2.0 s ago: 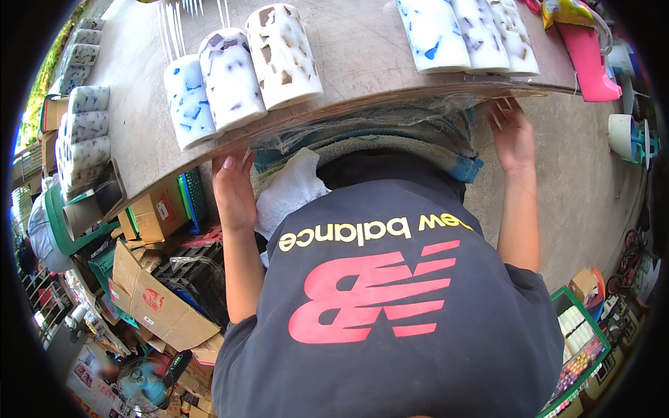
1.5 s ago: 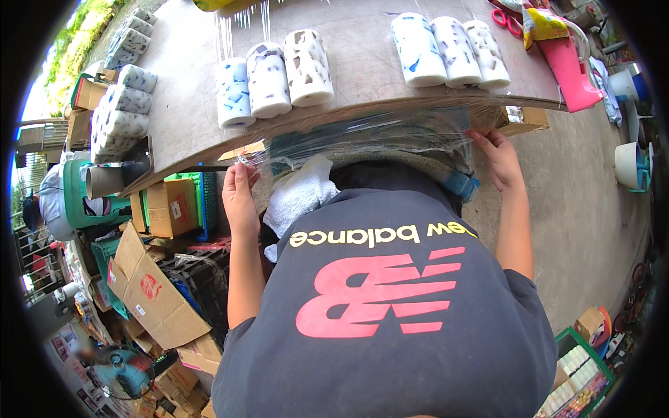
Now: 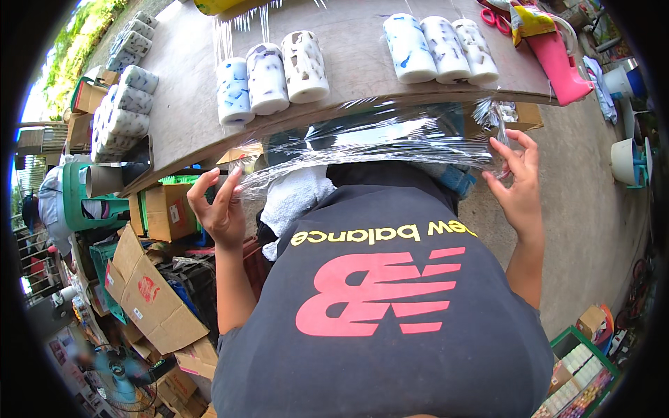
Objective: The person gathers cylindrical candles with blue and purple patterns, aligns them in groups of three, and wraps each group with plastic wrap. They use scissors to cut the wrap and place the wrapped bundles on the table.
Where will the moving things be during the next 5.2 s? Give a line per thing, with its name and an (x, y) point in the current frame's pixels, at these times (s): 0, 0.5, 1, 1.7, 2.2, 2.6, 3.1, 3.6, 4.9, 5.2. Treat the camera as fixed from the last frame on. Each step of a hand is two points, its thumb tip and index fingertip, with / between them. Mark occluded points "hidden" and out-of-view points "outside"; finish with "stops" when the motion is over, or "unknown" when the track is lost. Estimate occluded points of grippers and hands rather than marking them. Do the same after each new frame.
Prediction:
group of three patterned candles: (268, 78) (268, 78) (268, 78) (268, 78) (268, 78) (268, 78) (268, 78) (268, 78) (277, 68) (270, 65)
clear plastic wrap sheet: (366, 136) (358, 122) (360, 124) (362, 119) (357, 83) (356, 85) (351, 60) (359, 56) (277, 36) (265, 44)
left hand: (237, 183)/(237, 171) (233, 184)/(240, 169) (232, 192)/(242, 181) (197, 176)/(204, 164) (173, 143)/(187, 134) (169, 152)/(180, 142) (176, 81)/(191, 75) (200, 60)/(215, 63) (224, 58)/(241, 60) (222, 62)/(238, 67)
right hand: (488, 173)/(494, 140) (444, 142)/(462, 136) (481, 146)/(480, 140) (527, 133)/(529, 129) (538, 88)/(543, 85) (544, 92)/(550, 94) (526, 41)/(527, 39) (494, 16)/(487, 14) (295, 55)/(307, 42) (282, 48)/(297, 45)

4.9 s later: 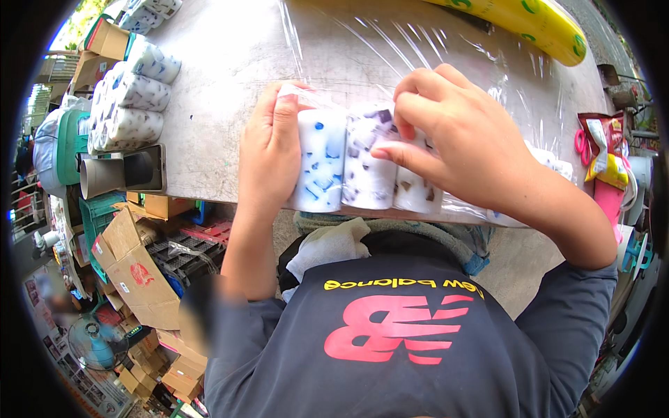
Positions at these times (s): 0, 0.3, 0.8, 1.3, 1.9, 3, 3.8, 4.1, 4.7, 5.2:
group of three patterned candles: (369, 159) (369, 162) (375, 170) (376, 175) (398, 156) (382, 186) (386, 203) stops
group of three patterned candles: (538, 167) (538, 167) (538, 167) (538, 167) (538, 167) (538, 167) (523, 201) (522, 205) (526, 203) (522, 212)
clear plastic wrap sheet: (376, 94) (357, 98) (357, 105) (367, 116) (443, 120) (465, 148) (500, 106) (511, 142) (499, 119) (492, 96)
left hand: (287, 91)/(308, 95) (283, 99)/(302, 104) (290, 115)/(312, 105) (293, 124)/(315, 125) (389, 130)/(394, 99) (384, 133)/(404, 135) (494, 163)/(494, 151) (497, 148)/(497, 136) (475, 139)/(497, 143) (523, 162)/(530, 147)
right hand: (396, 143)/(417, 130) (384, 129)/(402, 128) (379, 111)/(394, 121) (401, 118)/(385, 119) (465, 167)/(474, 154) (460, 134)/(453, 129) (530, 185)/(537, 171) (527, 156)/(531, 156) (537, 154)/(522, 139) (559, 183)/(558, 170)

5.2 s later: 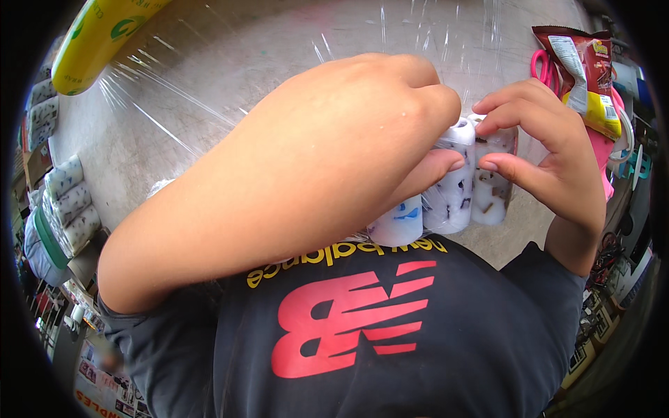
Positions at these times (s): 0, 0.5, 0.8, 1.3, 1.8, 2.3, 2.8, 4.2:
group of three patterned candles: (452, 183) (448, 178) (448, 177) (446, 179) (449, 186) (463, 198) (458, 191) (452, 202)
clear plastic wrap sheet: (345, 50) (451, 112) (463, 105) (457, 119) (483, 111) (489, 115) (486, 120) (313, 135)
left hand: (412, 147)/(426, 117) (429, 120)/(416, 110) (440, 118)/(423, 106) (437, 131)/(427, 115) (478, 130)/(473, 95) (465, 158)/(487, 131) (479, 137)/(480, 95) (372, 210)/(468, 122)
right hand: (499, 152)/(496, 133) (487, 115)/(490, 114) (485, 101)/(487, 97) (506, 123)/(491, 112) (498, 105)/(499, 109) (502, 115)/(494, 113) (498, 202)/(509, 163) (456, 190)/(458, 115)

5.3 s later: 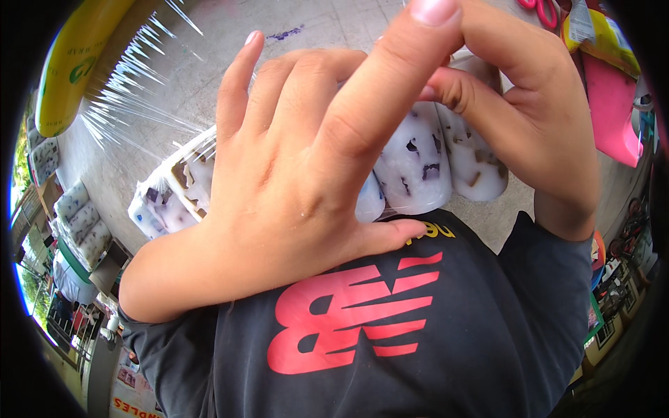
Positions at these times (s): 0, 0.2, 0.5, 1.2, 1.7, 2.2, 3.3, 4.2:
group of three patterned candles: (170, 199) (170, 199) (170, 199) (170, 199) (170, 199) (170, 199) (170, 199) (185, 214)
group of three patterned candles: (413, 162) (414, 161) (413, 162) (407, 145) (403, 134) (411, 127) (403, 138) (368, 140)
clear plastic wrap sheet: (204, 120) (368, 63) (377, 50) (350, 67) (290, 84) (353, 57) (319, 76) (248, 134)
left hand: (390, 202)/(409, 25) (384, 195)/(422, 44) (368, 186)/(429, 61) (378, 83)/(354, 39) (295, 72)/(285, 51) (321, 67)/(305, 48) (258, 37)/outside (198, 160)/(194, 143)
right hand: (401, 86)/(418, 61) (409, 39)/(415, 26) (401, 14)/(406, 12) (472, 96)/(469, 35) (388, 200)/(389, 214) (381, 208)/(370, 218) (416, 99)/(416, 62) (312, 197)/(282, 109)

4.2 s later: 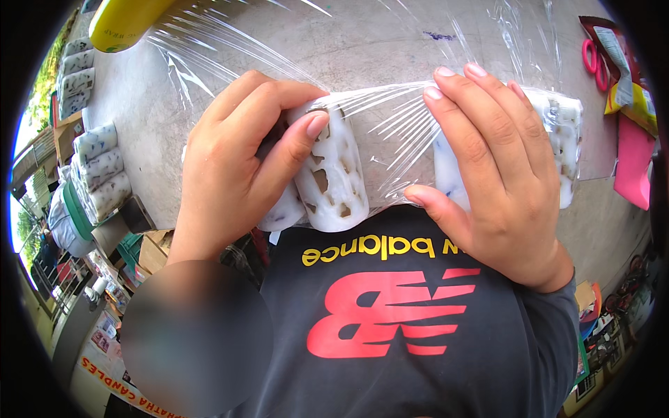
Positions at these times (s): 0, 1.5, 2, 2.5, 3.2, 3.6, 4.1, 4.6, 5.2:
group of three patterned candles: (293, 172) (251, 133) stops
group of three patterned candles: (502, 146) (502, 120) (510, 127) (511, 131) (520, 131) (519, 128) (521, 128) (526, 127) (531, 122)
clear plastic wrap sheet: (392, 110) (381, 55) (387, 64) (390, 70) (392, 67) (392, 67) (396, 66) (389, 61) (388, 62)
pink-handled scissors: (595, 60) (577, 77) (599, 86) (579, 82) (543, 47) (531, 55) (526, 39) (463, 17) (338, 20)
left hand: (318, 119)/(316, 100) (525, 219)/(572, 148) (519, 212)/(568, 146) (522, 208)/(571, 146) (527, 205)/(573, 144) (531, 205)/(575, 147) (533, 202)/(577, 145) (535, 202)/(579, 144) (542, 195)/(587, 144)
right hand: (428, 187)/(440, 98) (584, 89)/(584, 65) (594, 89)/(598, 85) (584, 110)/(574, 74) (556, 70)/(534, 44) (541, 81)/(529, 51) (534, 62)/(511, 41) (466, 37)/(448, 21) (318, 48)/(339, 34)

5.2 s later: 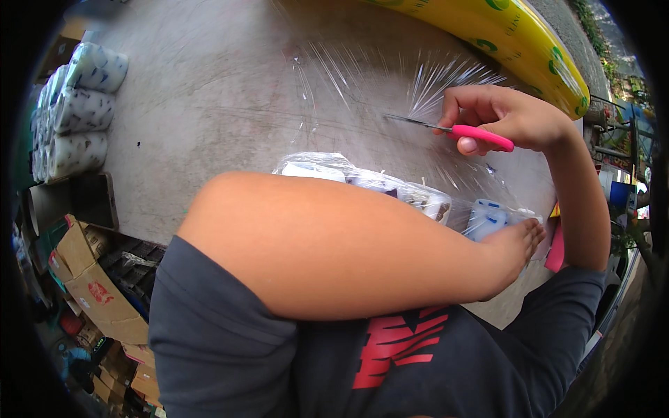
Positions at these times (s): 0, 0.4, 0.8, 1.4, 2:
group of three patterned candles: (504, 223) (507, 222) (505, 222) (495, 225) (486, 228)
clear plastic wrap sheet: (413, 152) (419, 167) (424, 173) (423, 185) (436, 189)
pink-handled scissors: (452, 130) (392, 120) (334, 112) (539, 153) (544, 167)
left hand: (503, 269)/(538, 239) (500, 272)/(535, 245) (500, 273)/(534, 245) (497, 275)/(532, 241) (486, 286)/(524, 256)
right hand: (454, 153)/(444, 138) (386, 143)/(403, 138) (326, 145)/(350, 130) (547, 170)/(544, 148) (506, 196)/(511, 186)

